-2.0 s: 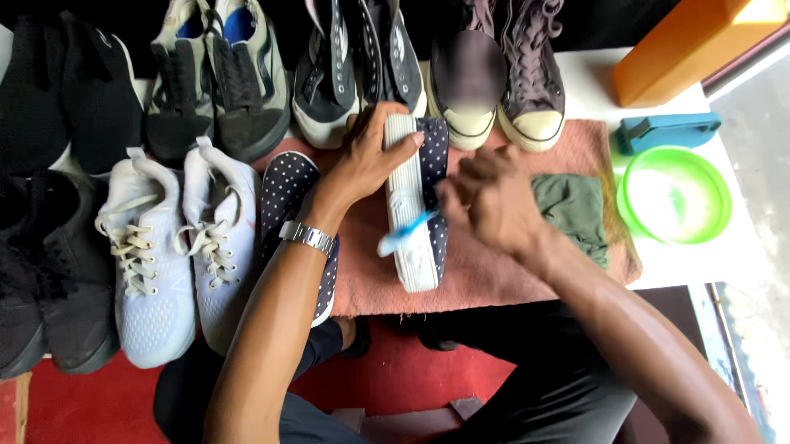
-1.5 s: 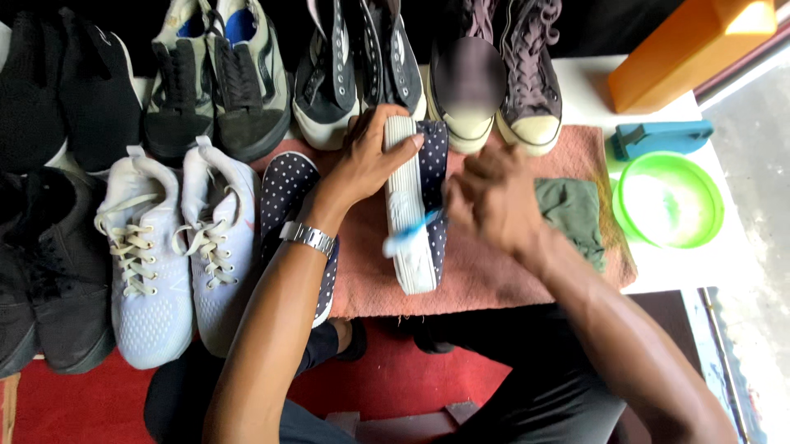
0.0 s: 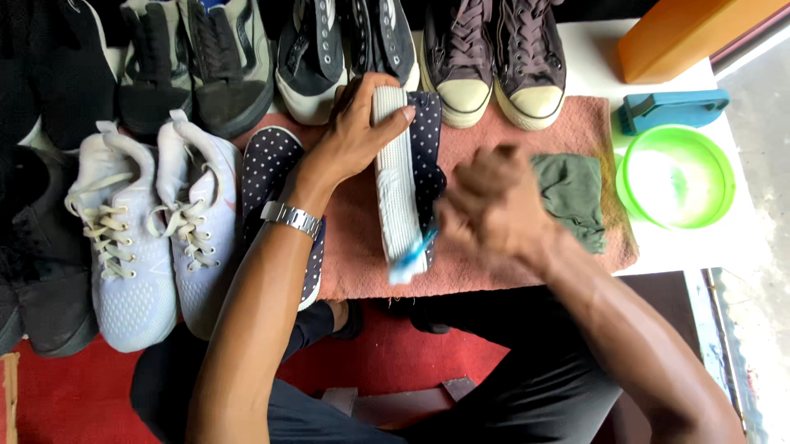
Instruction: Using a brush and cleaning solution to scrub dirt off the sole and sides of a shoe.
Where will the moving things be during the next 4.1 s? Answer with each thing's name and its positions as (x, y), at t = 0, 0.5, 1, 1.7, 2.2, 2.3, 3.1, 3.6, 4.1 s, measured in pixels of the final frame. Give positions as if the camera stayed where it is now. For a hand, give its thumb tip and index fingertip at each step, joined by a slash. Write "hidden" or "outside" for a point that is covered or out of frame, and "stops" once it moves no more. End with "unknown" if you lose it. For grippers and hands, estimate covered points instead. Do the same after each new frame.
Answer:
navy polka-dot shoe with white sole: (406, 180) (406, 182) (404, 176) (405, 155) (401, 154) (405, 156) (403, 154) (408, 180) (408, 190)
blue toothbrush: (421, 247) (421, 247) (425, 240) (425, 211) (425, 214) (431, 210) (433, 204) (445, 213) (431, 221)
left hand: (411, 113)/(397, 91) (409, 115)/(394, 92) (409, 107)/(389, 87) (420, 84)/(407, 58) (406, 78)/(394, 47) (402, 71)/(389, 45) (400, 74)/(396, 57) (405, 93)/(380, 82) (415, 110)/(371, 100)
right hand: (452, 183)/(476, 204) (451, 190)/(476, 206) (454, 188)/(479, 202) (452, 163)/(480, 178) (448, 167)/(477, 183) (462, 155)/(493, 181) (466, 152)/(489, 183) (477, 154)/(505, 183) (455, 169)/(486, 191)

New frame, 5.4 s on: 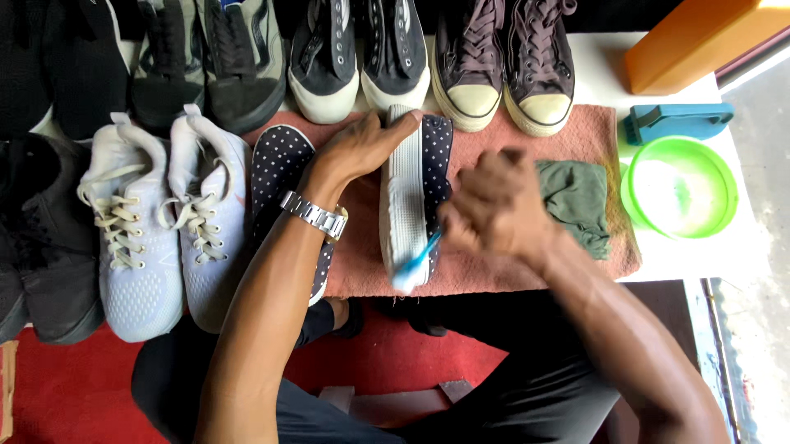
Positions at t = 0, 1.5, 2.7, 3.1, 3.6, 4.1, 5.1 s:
blue toothbrush: (423, 253) (420, 270) (436, 230) (417, 272) (419, 275) (433, 259) (445, 231)
left hand: (424, 112)/(388, 131) (420, 113)/(386, 139) (420, 114)/(382, 140) (424, 116)/(386, 141) (383, 135)/(419, 117) (389, 136)/(418, 111) (393, 140)/(408, 108)
right hand: (443, 209)/(467, 215) (445, 218)/(468, 225) (461, 193)/(483, 204) (444, 216)/(467, 224) (450, 228)/(473, 231) (460, 203)/(484, 215) (467, 189)/(487, 200)

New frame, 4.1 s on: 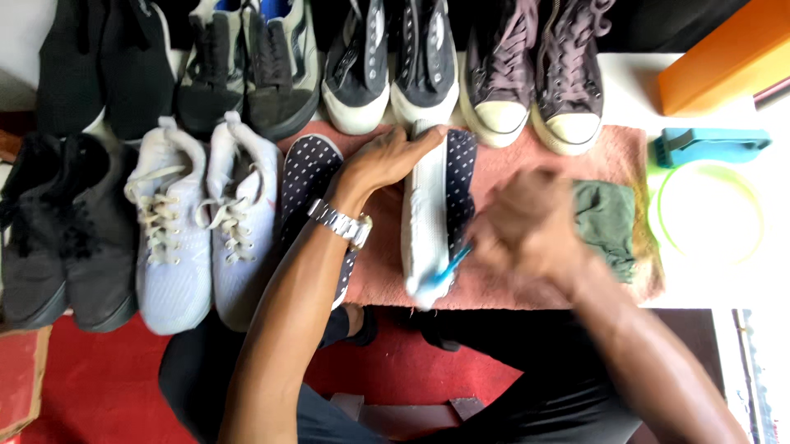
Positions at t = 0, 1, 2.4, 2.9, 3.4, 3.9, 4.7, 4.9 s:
blue toothbrush: (448, 269) (462, 242) (460, 239) (460, 245) (449, 258) (438, 271) (418, 276) (430, 230)
left hand: (411, 147)/(441, 123) (415, 150)/(432, 120) (422, 150)/(416, 123) (426, 147)/(413, 127) (431, 142)/(410, 131) (437, 135)/(409, 135) (443, 124)/(405, 146) (445, 122)/(407, 146)
right hand: (478, 216)/(501, 229) (486, 202)/(505, 215) (482, 202)/(508, 215) (483, 205)/(505, 217) (472, 215)/(496, 229) (470, 213)/(491, 228) (449, 232)/(472, 248) (471, 193)/(492, 214)

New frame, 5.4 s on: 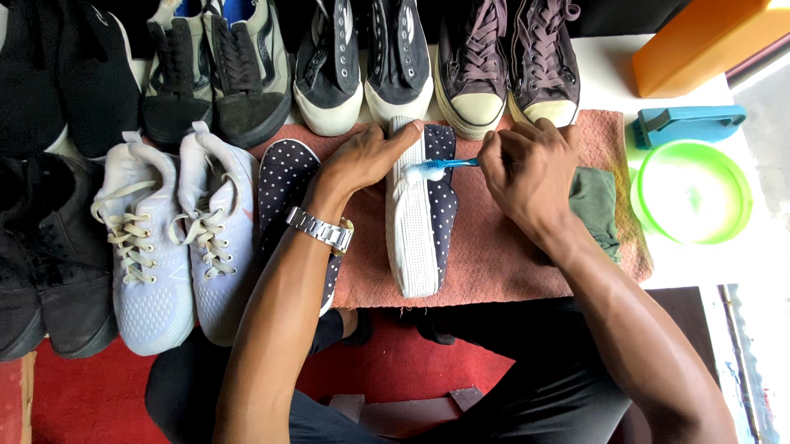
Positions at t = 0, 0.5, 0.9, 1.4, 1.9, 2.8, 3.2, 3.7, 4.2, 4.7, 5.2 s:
blue toothbrush: (448, 164) (431, 209) (433, 187) (426, 175) (427, 200) (437, 169) (419, 206) (431, 180) (438, 166) (434, 185) (422, 229)
right hand: (492, 136)/(505, 169) (466, 162)/(481, 183) (462, 153)/(484, 175) (455, 140)/(477, 165) (452, 159)/(471, 181) (464, 149)/(488, 170) (456, 157)/(474, 182) (461, 143)/(481, 168) (464, 144)/(486, 166) (460, 156)/(483, 180) (449, 174)/(478, 196)

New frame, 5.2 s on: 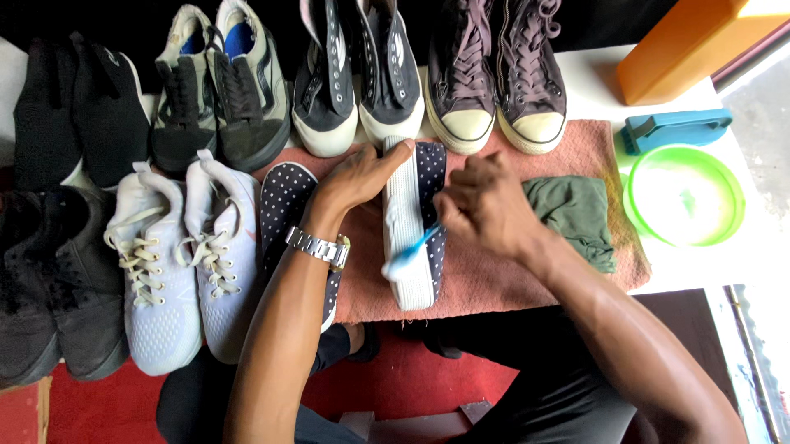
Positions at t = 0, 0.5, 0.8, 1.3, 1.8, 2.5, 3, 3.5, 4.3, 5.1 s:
blue toothbrush: (417, 244) (424, 228) (430, 226) (441, 202) (436, 227) (432, 226) (436, 224) (430, 257) (426, 290) (427, 303)
left hand: (419, 139)/(385, 162) (412, 142)/(394, 159) (402, 145)/(394, 149) (405, 160)/(415, 151) (397, 157)/(408, 142) (399, 158)/(410, 144) (401, 160)/(410, 149) (407, 145)/(409, 150) (410, 144)/(404, 151) (413, 145)/(399, 155)
right hand: (440, 190)/(470, 210) (451, 183)/(475, 200) (454, 183)/(480, 203) (464, 177)/(483, 193) (459, 190)/(481, 206) (454, 190)/(476, 207) (456, 193)/(467, 207) (443, 217)/(466, 225) (442, 236)/(467, 240) (447, 256)/(477, 258)

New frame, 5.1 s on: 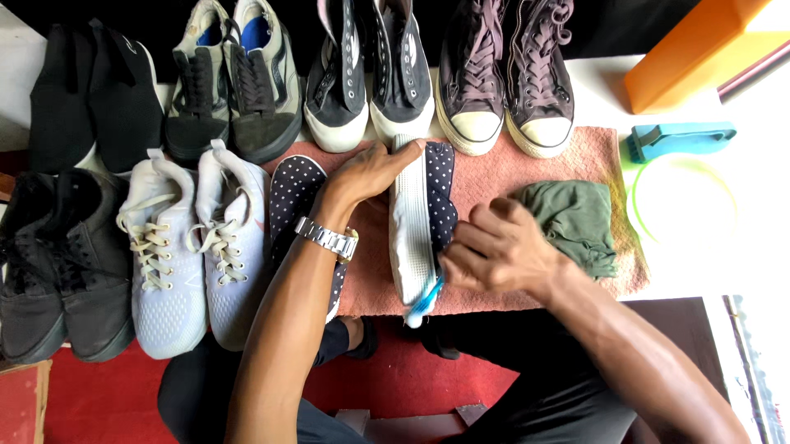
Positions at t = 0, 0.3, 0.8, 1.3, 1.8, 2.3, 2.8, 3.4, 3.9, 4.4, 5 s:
navy polka-dot shoe with white sole: (420, 223) (421, 222) (420, 222) (421, 221) (423, 221) (419, 216) (408, 191) (408, 185) stops
blue toothbrush: (428, 297) (430, 298) (429, 296) (436, 290) (442, 272) (431, 287) (424, 256) (433, 239) (444, 222) (449, 222) (434, 247)
left hand: (420, 145)/(405, 155) (421, 145)/(403, 156) (421, 145)/(398, 159) (424, 141)/(396, 158) (425, 141)/(392, 161) (413, 129)/(383, 154) (406, 102)/(383, 130) (432, 117)/(389, 141) (424, 98)/(401, 122) (418, 93)/(393, 120) (425, 94)/(396, 122)
right hand: (450, 252)/(479, 256) (444, 258)/(467, 262) (451, 260)/(476, 260) (457, 248)/(479, 249) (462, 236)/(486, 243) (446, 250)/(473, 250) (447, 210)/(470, 214) (452, 197)/(478, 204) (464, 183)/(489, 193) (474, 186)/(498, 194) (463, 192)/(487, 196)

